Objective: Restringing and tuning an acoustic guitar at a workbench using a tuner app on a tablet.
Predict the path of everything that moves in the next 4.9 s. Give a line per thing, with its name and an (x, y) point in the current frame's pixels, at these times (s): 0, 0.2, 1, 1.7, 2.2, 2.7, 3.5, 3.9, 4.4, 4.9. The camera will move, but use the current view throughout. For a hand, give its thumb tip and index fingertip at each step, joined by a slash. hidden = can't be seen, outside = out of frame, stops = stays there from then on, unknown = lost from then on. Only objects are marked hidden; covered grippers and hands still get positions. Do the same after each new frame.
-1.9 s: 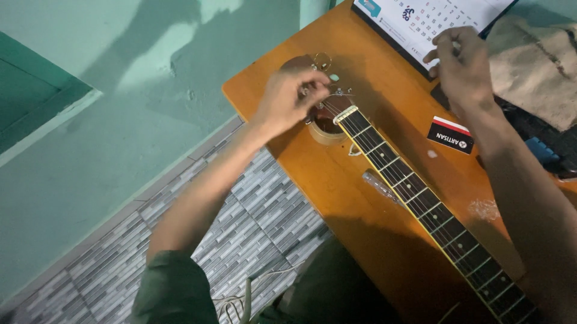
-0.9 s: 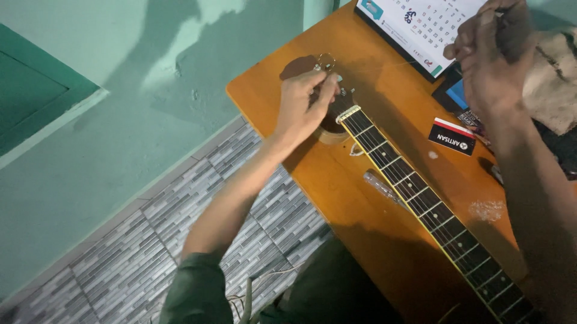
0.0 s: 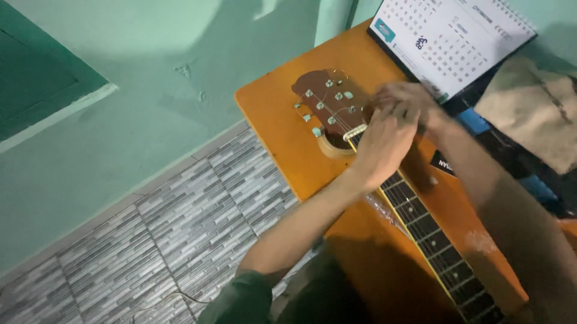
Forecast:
thin metal guitar string: (399, 198) (399, 199) (399, 195) (395, 196) (396, 196) (396, 195) (397, 194) (381, 165) stops
left hand: (402, 125)/(411, 118) (398, 142)/(409, 125) (396, 147)/(402, 141) (393, 144)/(405, 139) (396, 147)/(402, 142) (396, 146)/(402, 144) (398, 146)/(404, 141) (360, 141)/(374, 153) (342, 135)/(353, 151) (358, 142)/(364, 157)
right hand: (387, 78)/(378, 82) (348, 93)/(347, 89) (349, 99)/(343, 89) (352, 93)/(346, 85) (356, 82)/(348, 84) (347, 76)/(345, 105) (348, 100)/(346, 92) (347, 88)/(349, 98) (343, 100)/(345, 91) (350, 98)/(346, 91)

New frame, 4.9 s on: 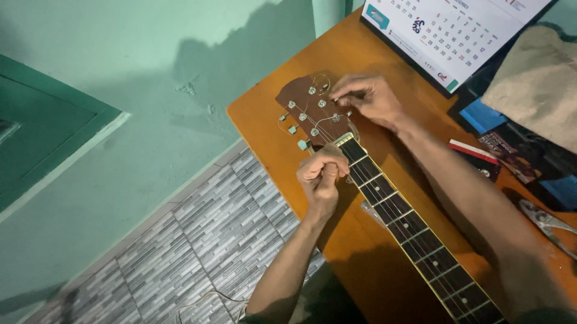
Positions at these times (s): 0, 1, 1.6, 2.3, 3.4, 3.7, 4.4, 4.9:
thin metal guitar string: (364, 176) (367, 176) (368, 176) (371, 182) stops
left hand: (335, 159)/(348, 173) (325, 158)/(340, 173) (331, 159)/(346, 171) (347, 157)/(358, 174) (354, 157)/(366, 175) stops
right hand: (339, 104)/(332, 99) (348, 106)/(333, 96) (368, 114)/(350, 123) (339, 106)/(333, 98) (334, 90)/(343, 110) (335, 105)/(331, 99) (337, 96)/(343, 110) (342, 94)/(334, 98)

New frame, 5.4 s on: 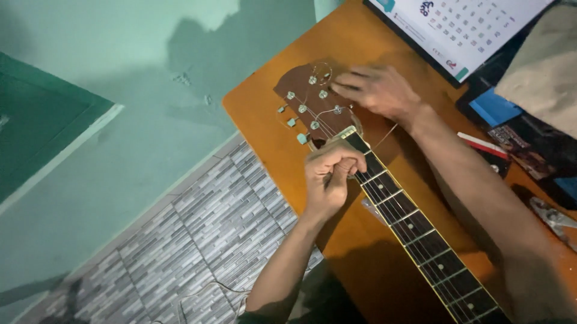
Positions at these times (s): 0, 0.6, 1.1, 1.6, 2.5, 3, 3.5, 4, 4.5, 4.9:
left hand: (357, 152)/(366, 171) (354, 152)/(366, 171) (354, 153)/(365, 171) (356, 152)/(366, 172) (353, 154)/(364, 170) (262, 62)/(264, 73) (237, 97)/(237, 100) (263, 107)/(245, 96) (264, 110)/(244, 95) (259, 101)/(245, 95)
right hand: (345, 93)/(336, 90) (353, 85)/(333, 90) (347, 86)/(335, 83) (345, 94)/(332, 96) (337, 91)/(347, 105) (330, 79)/(341, 105) (336, 76)/(340, 99) (341, 84)/(349, 104) (344, 85)/(347, 100) (343, 96)/(332, 87)

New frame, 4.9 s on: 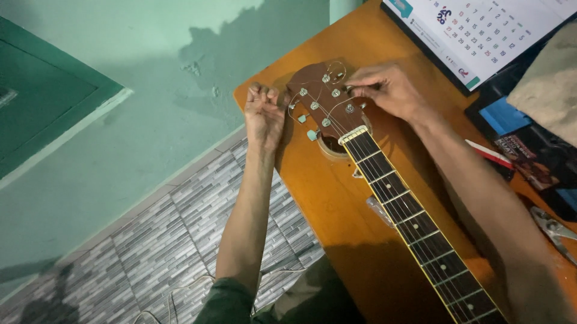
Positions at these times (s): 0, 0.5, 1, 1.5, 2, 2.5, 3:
left hand: (270, 95)/(256, 88) (254, 83)/(258, 77) (260, 86)/(266, 73) stops
right hand: (353, 96)/(343, 86) (346, 83)/(360, 100) (350, 84)/(354, 96) (353, 82)/(371, 113) (367, 108)/(383, 127) (361, 103)/(352, 87) (344, 89)/(362, 90)

